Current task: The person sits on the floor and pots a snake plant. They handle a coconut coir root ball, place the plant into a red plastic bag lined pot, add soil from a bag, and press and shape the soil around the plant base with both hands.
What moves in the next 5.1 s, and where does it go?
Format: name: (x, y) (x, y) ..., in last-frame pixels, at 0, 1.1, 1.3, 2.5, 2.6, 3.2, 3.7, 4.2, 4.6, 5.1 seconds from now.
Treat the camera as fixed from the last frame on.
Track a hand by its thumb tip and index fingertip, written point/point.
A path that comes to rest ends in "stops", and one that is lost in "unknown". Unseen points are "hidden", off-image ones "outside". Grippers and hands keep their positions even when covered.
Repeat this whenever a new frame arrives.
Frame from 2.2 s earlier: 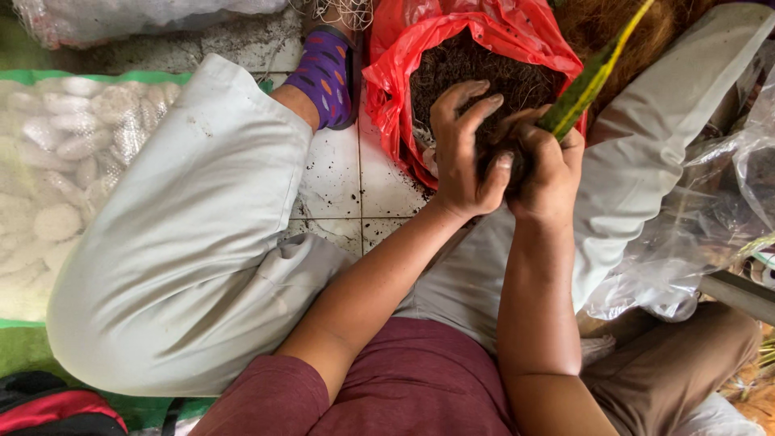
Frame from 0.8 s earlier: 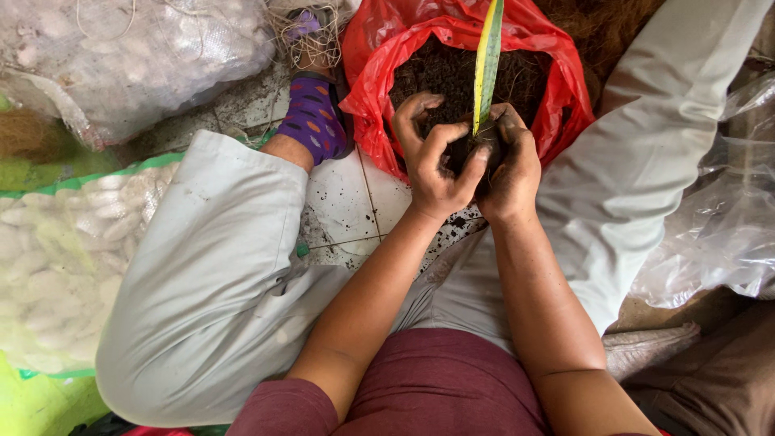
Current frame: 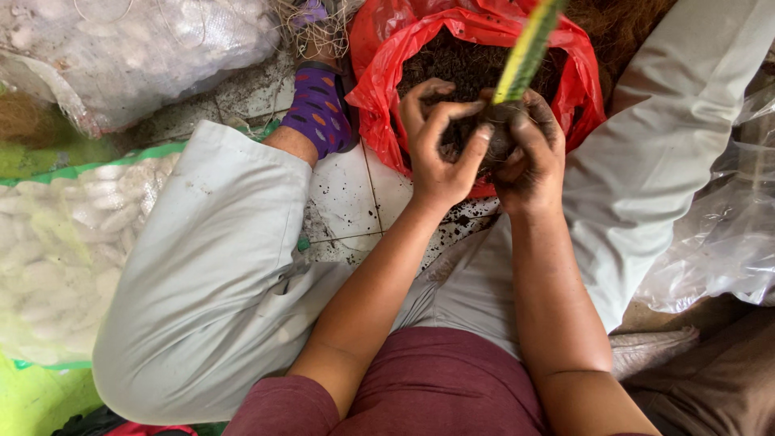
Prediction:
snake plant with soil root ball: (496, 127) (501, 113) (509, 102) (463, 104) (464, 105) (473, 114) (486, 97) (463, 119) (508, 95) (478, 82)
left hand: (487, 129)/(474, 113) (490, 109)/(486, 76) (516, 106)/(510, 77) (472, 96)/(480, 73) (473, 100)/(483, 77) (478, 107)/(490, 83) (502, 78)/(501, 63) (452, 86)/(465, 73) (518, 66)/(522, 57) (482, 56)/(485, 53)
right hand: (534, 113)/(511, 88) (521, 105)/(529, 78) (543, 75)/(554, 62) (481, 123)/(498, 96) (484, 122)/(499, 98) (493, 121)/(507, 116) (504, 139)/(519, 107) (478, 155)/(496, 121) (516, 145)/(556, 95) (485, 129)/(532, 53)

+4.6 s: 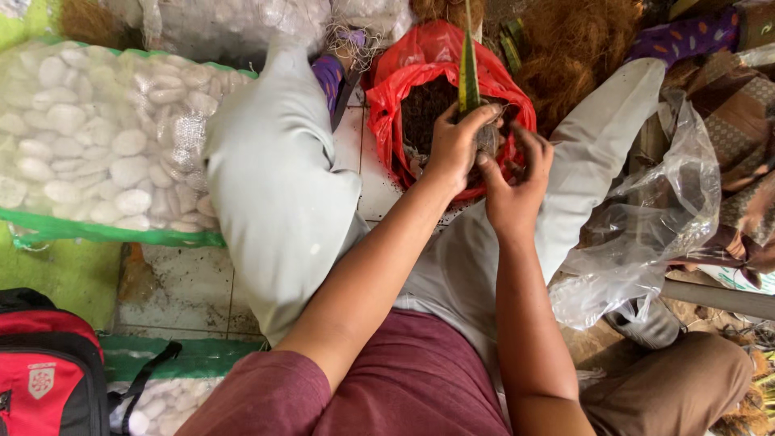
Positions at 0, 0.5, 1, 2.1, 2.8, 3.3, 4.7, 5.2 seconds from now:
snake plant with soil root ball: (480, 128) (460, 122) (452, 125) (421, 130) (405, 122) (404, 137) (452, 140) (452, 136)
left hand: (490, 108)/(493, 106) (466, 103)/(467, 105) (429, 118)/(454, 113) (428, 116)/(430, 123) (415, 108)/(415, 115) (402, 116)/(412, 122) (435, 115)/(458, 121) (449, 125)/(466, 124)
right hand: (481, 159)/(512, 128) (460, 148)/(499, 104) (462, 142)/(475, 107) (483, 150)/(488, 135) (439, 167)/(450, 138) (423, 181)/(434, 150) (534, 121)/(516, 111) (450, 148)/(458, 117)

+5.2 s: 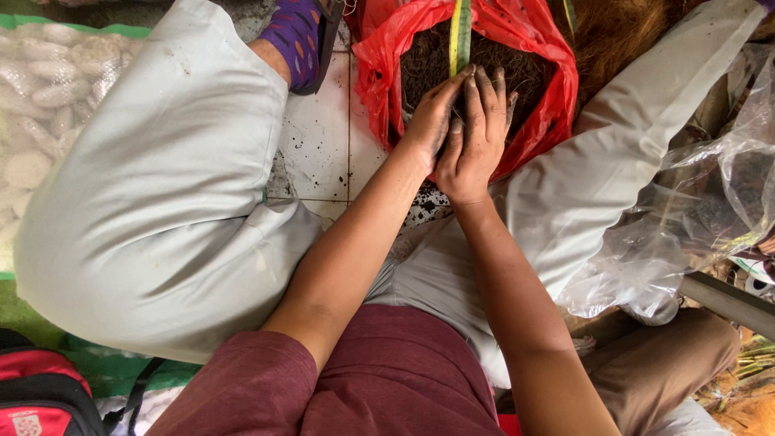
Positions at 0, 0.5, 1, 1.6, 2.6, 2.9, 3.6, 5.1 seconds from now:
left hand: (457, 74)/(479, 68) (446, 67)/(480, 72) (454, 64)/(480, 68) (449, 63)/(476, 54) (450, 72)/(465, 69) (447, 70)/(464, 66) (461, 75)/(478, 70) (452, 72)/(475, 70)
right hand: (458, 119)/(472, 77) (523, 118)/(554, 74) (478, 142)/(494, 95) (465, 149)/(490, 117) (489, 139)/(515, 113) (486, 137)/(498, 116) (501, 125)/(527, 95) (490, 147)/(521, 105)

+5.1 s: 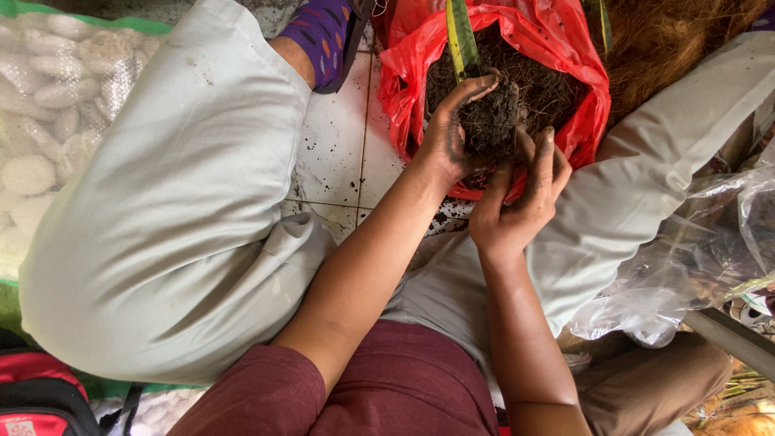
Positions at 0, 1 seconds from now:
right hand: (512, 166)/(552, 129) (502, 149)/(518, 121)

